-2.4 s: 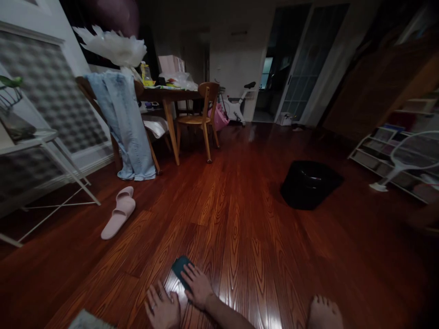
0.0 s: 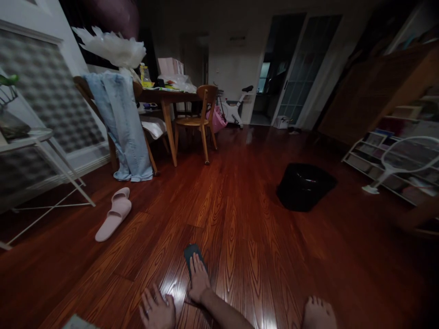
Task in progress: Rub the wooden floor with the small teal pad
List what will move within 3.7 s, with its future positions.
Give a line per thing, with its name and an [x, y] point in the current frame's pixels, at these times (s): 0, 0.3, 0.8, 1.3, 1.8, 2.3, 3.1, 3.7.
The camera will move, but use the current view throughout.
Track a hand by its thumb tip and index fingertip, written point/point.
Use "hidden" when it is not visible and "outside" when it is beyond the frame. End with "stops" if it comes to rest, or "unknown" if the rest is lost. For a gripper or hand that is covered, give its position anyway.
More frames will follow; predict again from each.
small teal pad: [193, 257] [192, 257] [229, 244] [190, 270] [242, 248] [188, 272] [216, 257] [213, 249]
right hand: [186, 287]/[191, 259] [197, 285]/[191, 258] [226, 260]/[224, 244] [179, 296]/[180, 267] [235, 260]/[236, 243] [183, 299]/[180, 270] [210, 277]/[208, 255] [212, 271]/[207, 250]

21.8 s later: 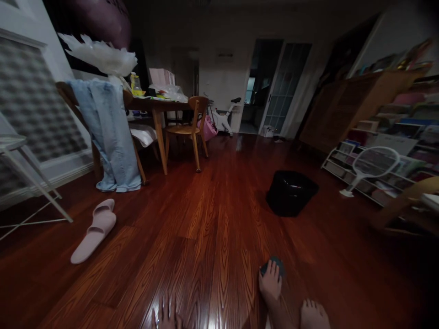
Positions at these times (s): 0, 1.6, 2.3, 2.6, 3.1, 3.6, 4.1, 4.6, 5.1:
small teal pad: [272, 267] [200, 271] [215, 268] [198, 270] [243, 260] [196, 268] [246, 260] [197, 269] [246, 257]
right hand: [260, 270]/[268, 261] [193, 288]/[193, 267] [203, 281]/[208, 264] [190, 286]/[191, 266] [232, 267]/[237, 255] [187, 283]/[190, 266] [234, 266]/[240, 255] [187, 284]/[190, 266] [236, 263]/[242, 253]

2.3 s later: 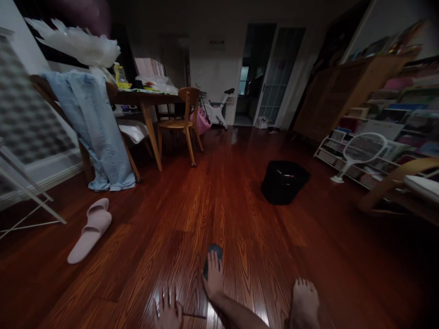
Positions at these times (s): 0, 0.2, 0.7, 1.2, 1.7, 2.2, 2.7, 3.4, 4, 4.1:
small teal pad: [213, 257] [197, 260] [240, 248] [195, 259] [243, 248] [196, 259] [243, 245] [210, 245] [221, 253] [206, 257]
right hand: [202, 270]/[207, 254] [190, 276]/[191, 257] [230, 256]/[235, 243] [187, 273]/[189, 257] [232, 254]/[238, 244] [187, 274]/[189, 257] [234, 251]/[239, 241] [201, 254]/[205, 244] [211, 264]/[216, 249] [197, 273]/[200, 255]

